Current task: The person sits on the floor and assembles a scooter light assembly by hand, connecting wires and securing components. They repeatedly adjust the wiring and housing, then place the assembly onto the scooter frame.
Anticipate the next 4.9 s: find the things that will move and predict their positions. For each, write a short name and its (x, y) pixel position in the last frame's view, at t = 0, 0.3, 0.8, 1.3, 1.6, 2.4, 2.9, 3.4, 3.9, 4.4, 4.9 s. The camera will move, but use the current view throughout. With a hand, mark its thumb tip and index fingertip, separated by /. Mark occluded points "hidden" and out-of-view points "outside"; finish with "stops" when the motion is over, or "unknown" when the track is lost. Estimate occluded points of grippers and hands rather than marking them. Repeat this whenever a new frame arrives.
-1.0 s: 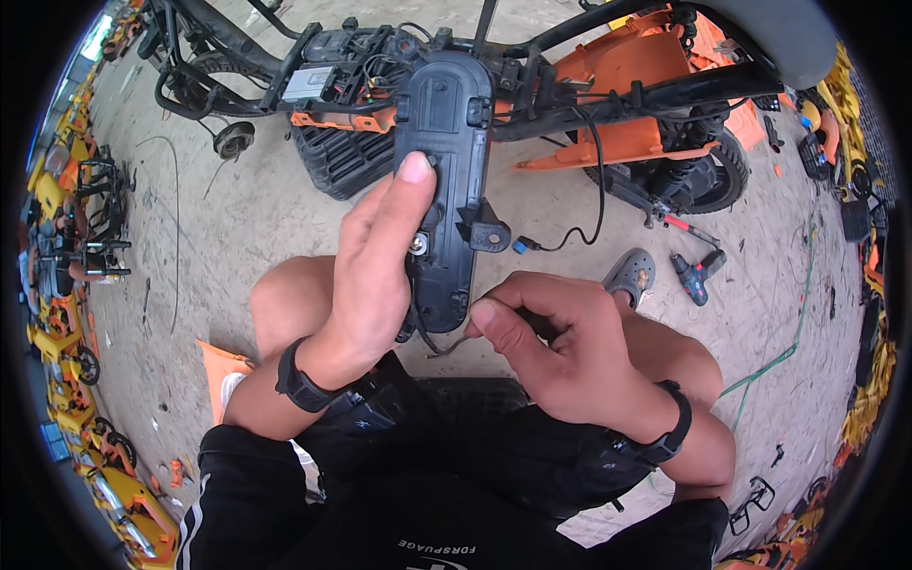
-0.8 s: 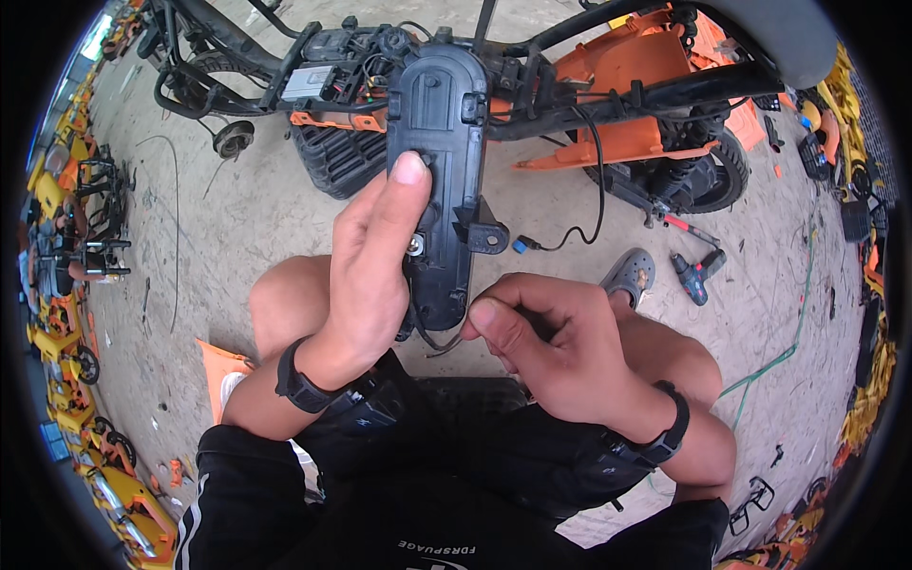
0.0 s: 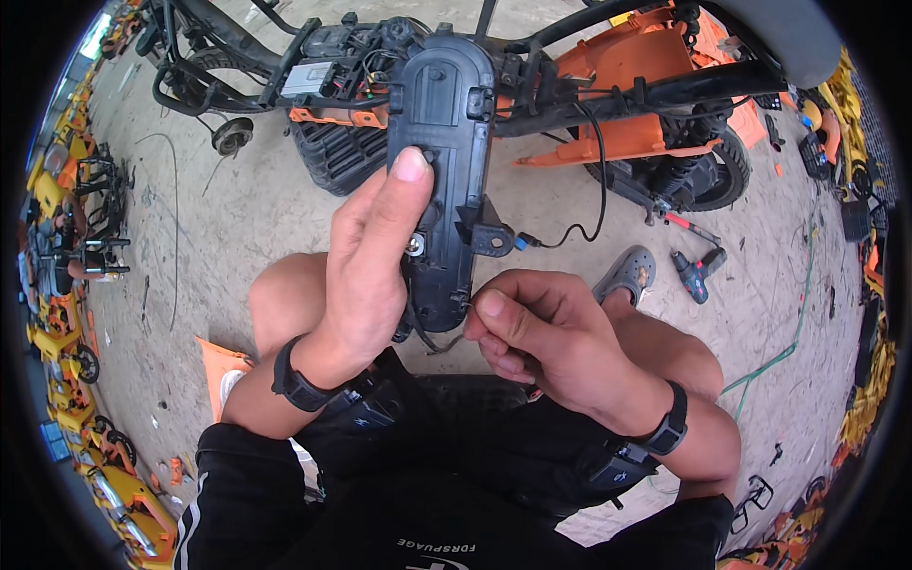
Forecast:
black oblong scooter light assembly with wires: (442, 182) (438, 184) (430, 181) (419, 183) (445, 195) (526, 308) (530, 304) (533, 300) (521, 287) (508, 302) (530, 341)
left hand: (394, 144)/(465, 211) (383, 141)/(459, 205) (382, 136)/(456, 206) (371, 143)/(439, 210) (395, 152)/(469, 215) (550, 243)/(561, 247) (544, 226)/(565, 242) (546, 237)/(552, 257) (524, 227)/(536, 240) (501, 232)/(517, 234) (532, 265)/(541, 259)
right hand: (483, 297)/(467, 336) (489, 293)/(471, 327) (501, 290)/(483, 317) (511, 286)/(488, 271) (548, 275)/(529, 251) (569, 228)/(574, 215) (552, 238)/(551, 224) (555, 246)/(563, 231) (593, 216)/(590, 215) (562, 227)/(563, 211) (558, 258)/(559, 237)

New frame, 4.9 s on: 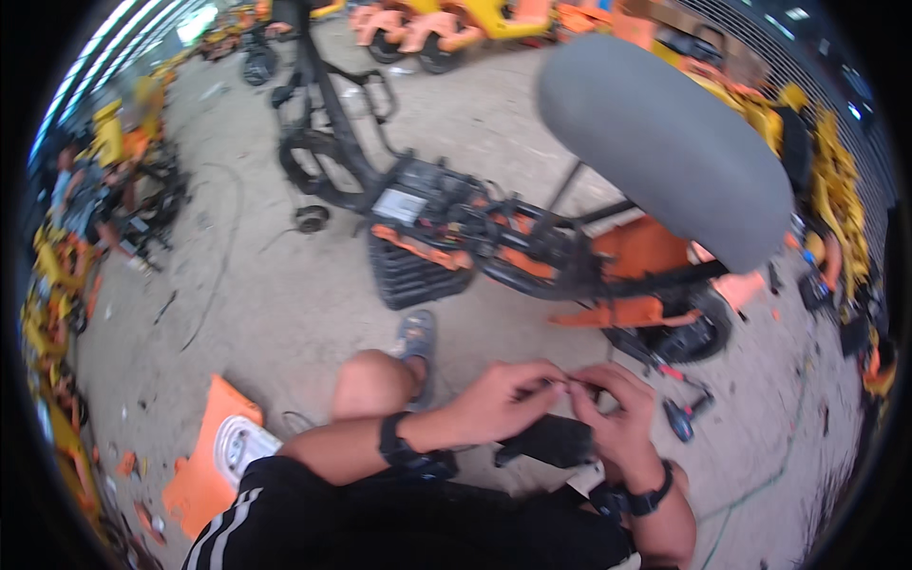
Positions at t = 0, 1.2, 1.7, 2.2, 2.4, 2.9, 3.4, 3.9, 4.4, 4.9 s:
black oblong scooter light assembly with wires: (550, 440) (566, 438) (559, 432) (559, 431) (550, 432) (556, 437) (562, 424) (560, 423) (565, 425) (521, 363)
left hand: (560, 392)/(566, 389) (571, 390)/(572, 389) (565, 382)/(563, 385) (564, 382)/(566, 383) (563, 384)/(565, 390) (570, 390)/(568, 397) (575, 379)/(577, 384) (574, 380)/(577, 385) (577, 380)/(582, 385) (512, 314)/(546, 357)
right hand: (577, 390)/(580, 376) (595, 392)/(601, 386) (595, 381)/(597, 378) (588, 383)/(590, 370) (573, 389)/(574, 374) (586, 392)/(586, 386) (593, 376)/(594, 370) (583, 372)/(580, 363) (594, 368)/(587, 357) (618, 344)/(610, 331)

